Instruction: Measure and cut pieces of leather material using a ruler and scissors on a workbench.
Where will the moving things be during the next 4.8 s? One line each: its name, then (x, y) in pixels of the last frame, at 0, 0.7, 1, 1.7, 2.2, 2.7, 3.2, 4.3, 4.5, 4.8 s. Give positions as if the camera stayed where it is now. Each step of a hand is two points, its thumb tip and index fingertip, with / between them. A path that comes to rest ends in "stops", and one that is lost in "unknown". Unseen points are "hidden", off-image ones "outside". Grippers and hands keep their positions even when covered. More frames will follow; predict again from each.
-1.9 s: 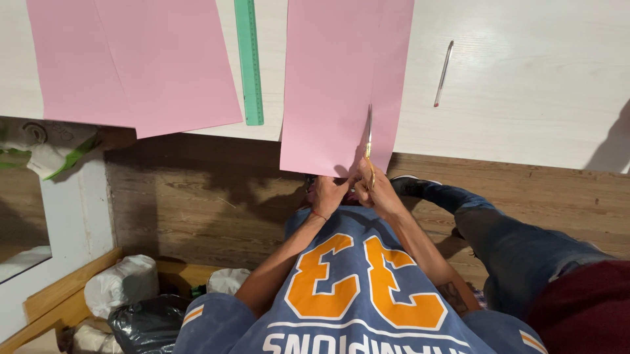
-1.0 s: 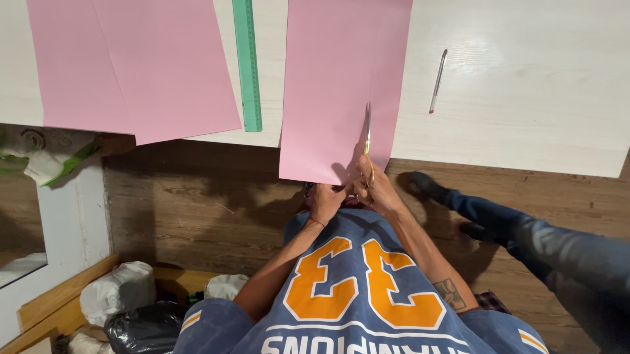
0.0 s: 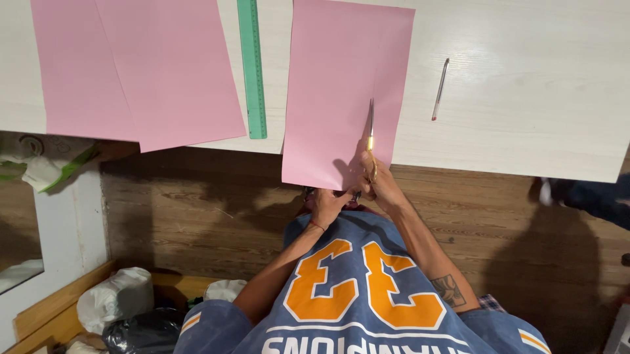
gold-handled scissors: (370, 144) (380, 136) (375, 138) (378, 137) (383, 129) (385, 122) (386, 112) (389, 86) (389, 83) (389, 72)
pink leather sheet: (345, 96) (350, 93) (352, 92) (357, 91) (361, 94) (361, 99) (362, 100) (357, 107) stops
left hand: (350, 191)/(347, 194) (361, 182)/(365, 164) (347, 181)/(349, 168) (355, 174)/(367, 167) (360, 178)/(366, 173) (354, 184)/(363, 178) (356, 182)/(369, 178) (352, 185)/(377, 179) stops
right hand: (366, 150)/(364, 168) (386, 135)/(373, 155) (378, 143)/(365, 161) (376, 145)/(368, 162) (382, 139)/(370, 154) (382, 132)/(373, 150) (382, 122)/(376, 139) (384, 97)/(379, 119) (383, 95)/(379, 115) (385, 86)/(378, 108)

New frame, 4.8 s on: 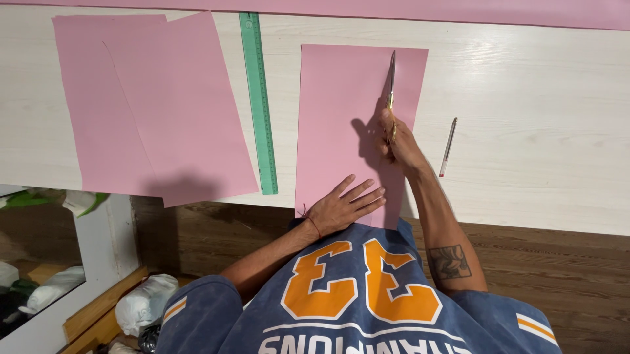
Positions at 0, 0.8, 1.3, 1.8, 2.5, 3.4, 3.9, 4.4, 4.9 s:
gold-handled scissors: (391, 97) (410, 72) (521, 127) (515, 121) (407, 129) (392, 141) (408, 143) (474, 159) (484, 143)
pink leather sheet: (356, 135) (343, 135) (320, 144) stops
pink leather sheet: (184, 109) (184, 109) (184, 109) (184, 109) (184, 109) (184, 109) (215, 128) (190, 112) (130, 109)
narrow pink leather strip: hidden (401, 155) (387, 126) (313, 83) (3, 180) outside outside stops
left hand: (357, 204)/(384, 199) (356, 211)/(380, 197) (383, 166)/(388, 123) (310, 82)/(288, 57) (29, 155)/outside (11, 140)/(5, 139) (255, 188)/(247, 154) (223, 180)/(231, 168) (179, 151)/(176, 138)
right hand: (387, 111)/(381, 130) (405, 81)/(391, 100) (488, 142)/(491, 141) (488, 137)/(494, 140) (403, 133)/(395, 131) (385, 138)/(380, 140) (398, 159)/(401, 156) (454, 170)/(463, 172) (468, 162)/(484, 155)

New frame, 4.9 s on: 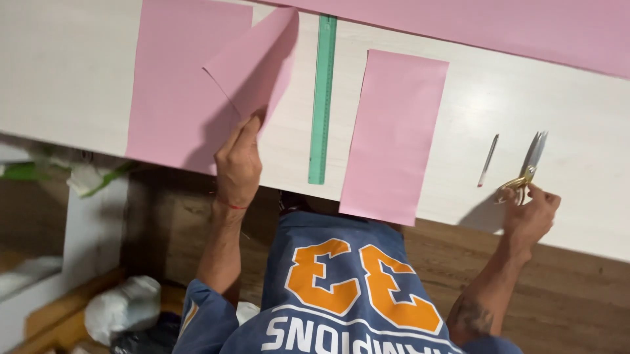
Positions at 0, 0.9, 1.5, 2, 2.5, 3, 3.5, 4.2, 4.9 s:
gold-handled scissors: (528, 172) (560, 171) stops
clear ballpoint pen: (488, 161) (488, 161) (488, 161) (488, 161) (488, 161) (488, 161) (488, 161) (507, 163) (547, 136)
green plastic ruler: (322, 99) (322, 99) (322, 99) (322, 99) (322, 99) (346, 90) (332, 89) (479, 103) (533, 123)
pink leather sheet: (394, 137) (362, 93) (235, 70) stops
pink leather sheet: (254, 74) (67, 245) (178, 130) (409, 130) (413, 128) (418, 127) (410, 126) (401, 114) (404, 113)
left hand: (260, 129)/(262, 115) outside/(2, 346) (230, 193)/(222, 171) (384, 194)/(398, 190) (345, 181)/(342, 164) (322, 160)/(312, 150) (272, 148)/(270, 140) (396, 97)/(399, 78) (428, 198)/(434, 167)
right hand: (509, 189)/(526, 184) (343, 133)/(311, 113) (275, 174)/(266, 146) (429, 185)/(427, 180) (442, 189)/(439, 193) (441, 197)/(449, 207) (424, 199)/(436, 195) (490, 166)/(497, 174) (485, 139)/(503, 140)

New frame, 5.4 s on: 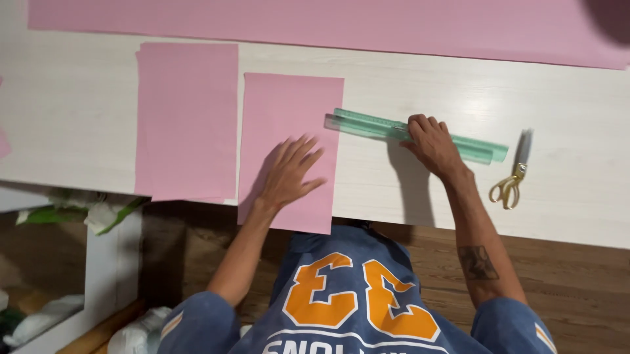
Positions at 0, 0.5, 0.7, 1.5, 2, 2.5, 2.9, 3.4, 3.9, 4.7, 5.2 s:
clear ballpoint pen: (425, 124) (397, 95) (392, 90) (383, 86) (381, 83) (382, 59) (345, 19) (351, 37) (319, 52) (313, 54) (321, 54)
green plastic ruler: (418, 135) (406, 99) (404, 94) (400, 90) (401, 89) (401, 84) stops
pink leather sheet: (289, 151) (298, 129) stops
left hand: (327, 180)/(323, 150) (349, 146)/(344, 111) (353, 142)/(342, 107) (353, 143)/(338, 106) (352, 142)/(338, 104) (353, 141)/(336, 101) stops
right hand: (402, 144)/(412, 135) (390, 111)/(402, 105) (388, 106)/(400, 107) (386, 100)/(396, 101) (384, 100)/(398, 105) (381, 71)/(390, 67) (361, 46)/(355, 29) (367, 40)/(372, 44) (332, 87)/(339, 80) stops

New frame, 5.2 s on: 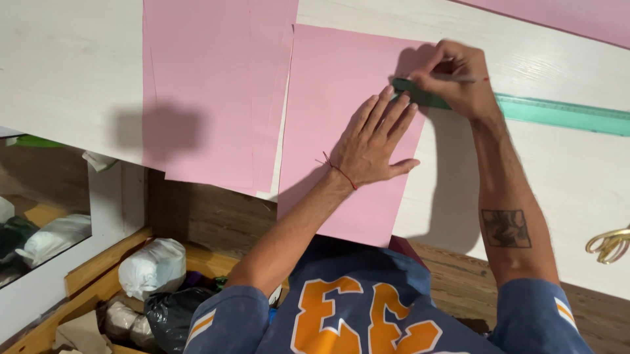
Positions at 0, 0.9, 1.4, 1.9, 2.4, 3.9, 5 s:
clear ballpoint pen: (451, 78) (410, 249) (406, 246) (404, 248) (407, 245) (397, 182) (462, 208)
green plastic ruler: (518, 108) (459, 215) (462, 214) (461, 216) (462, 211) (462, 207) (457, 210)
left hand: (420, 161)/(413, 105) (397, 106)/(410, 76) (369, 205)/(359, 190) (366, 204)/(358, 192) (366, 204)/(359, 192) (367, 198)/(360, 187) (368, 197)/(362, 183)
right hand: (414, 81)/(426, 77) (421, 222)/(413, 203) (418, 219)/(408, 202) (420, 221)/(408, 203) (419, 216)/(410, 197) (370, 182)/(382, 177) (453, 212)/(459, 195)

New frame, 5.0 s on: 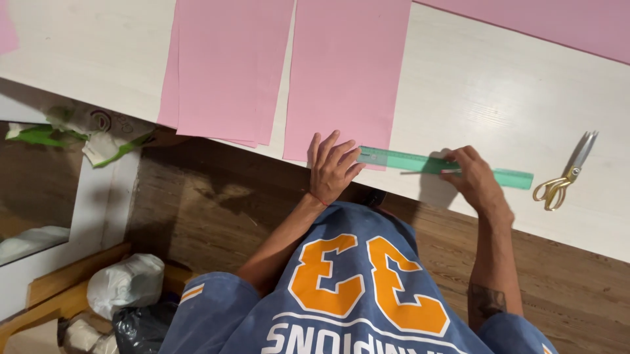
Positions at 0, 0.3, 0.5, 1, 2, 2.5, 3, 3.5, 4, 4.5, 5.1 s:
clear ballpoint pen: (448, 171) (454, 167) (450, 134) (406, 118) (401, 115) (402, 116) (401, 116) (401, 116) (441, 77) (424, 25) (418, 25)
green plastic ruler: (444, 167) (454, 169) (430, 121) (377, 91) (376, 85) stops
left hand: (365, 162)/(359, 149) (361, 173)/(361, 154) (363, 166)/(359, 140) (370, 118)/(381, 64) (368, 121)/(381, 60) (367, 119)/(380, 60) (367, 120)/(380, 59) (367, 120)/(380, 58) (368, 118)/(382, 57) stops
right hand: (441, 176)/(445, 159) (455, 174)/(454, 167) (429, 135)/(435, 113) (395, 123)/(405, 98) (388, 125)/(400, 104) (388, 126)/(400, 106) (388, 125)/(404, 97) (388, 126)/(404, 95) (433, 82)/(420, 77) (413, 15)/(421, 16) (408, 14)/(416, 17)

